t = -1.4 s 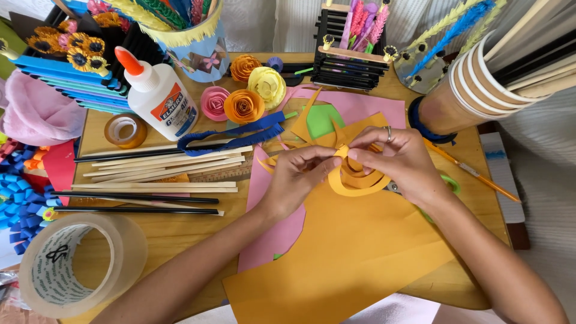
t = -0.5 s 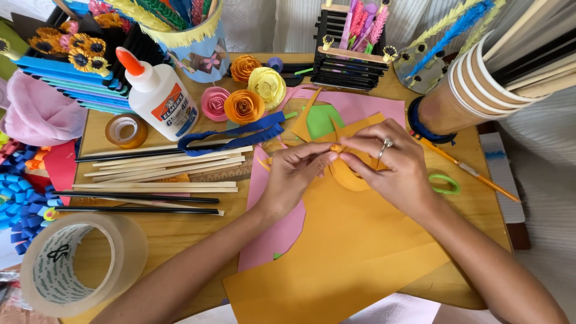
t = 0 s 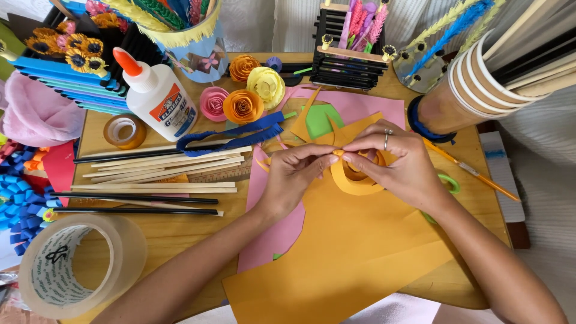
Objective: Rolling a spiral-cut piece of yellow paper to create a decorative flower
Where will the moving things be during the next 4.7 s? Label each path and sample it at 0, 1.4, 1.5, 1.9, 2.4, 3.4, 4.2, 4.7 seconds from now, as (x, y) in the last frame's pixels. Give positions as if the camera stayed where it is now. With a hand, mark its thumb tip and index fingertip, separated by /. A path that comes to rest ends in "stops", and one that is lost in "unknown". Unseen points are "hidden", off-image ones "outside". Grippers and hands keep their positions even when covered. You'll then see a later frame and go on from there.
left hand: (335, 158)/(336, 147) (333, 156)/(336, 145) (334, 157)/(336, 147) (337, 161)/(340, 149) (333, 155)/(335, 145) (334, 160)/(336, 149) (340, 163)/(345, 161) (337, 157)/(339, 154)

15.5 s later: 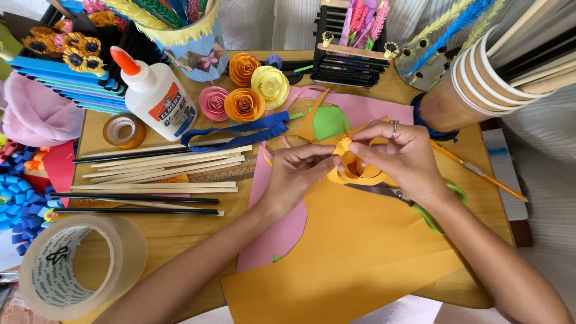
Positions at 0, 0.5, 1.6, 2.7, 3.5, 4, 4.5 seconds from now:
left hand: (339, 161)/(340, 149) (337, 158)/(336, 146) (339, 161)/(339, 151) (338, 158)/(339, 152) (328, 154)/(337, 149) stops
right hand: (352, 151)/(351, 141) (345, 149)/(340, 151) (343, 148)/(342, 144) (347, 152)/(345, 145) (346, 147)/(341, 149) (347, 150)/(340, 138) (348, 153)/(345, 142)

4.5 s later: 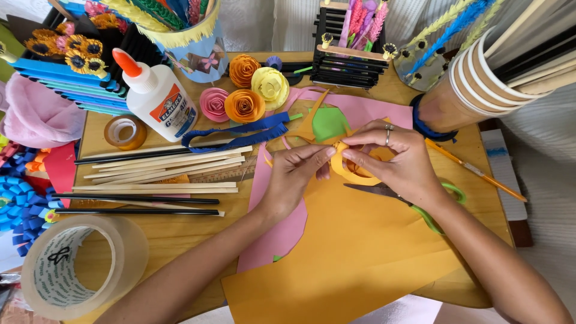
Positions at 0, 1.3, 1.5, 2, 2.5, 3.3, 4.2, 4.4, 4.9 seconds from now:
left hand: (330, 151)/(338, 149) (333, 156)/(337, 151) (331, 153)/(338, 149) (334, 157)/(335, 142) (337, 157)/(337, 142) (337, 160)/(340, 141) (337, 157)/(335, 140) (344, 164)/(340, 152) (335, 158)/(337, 150)

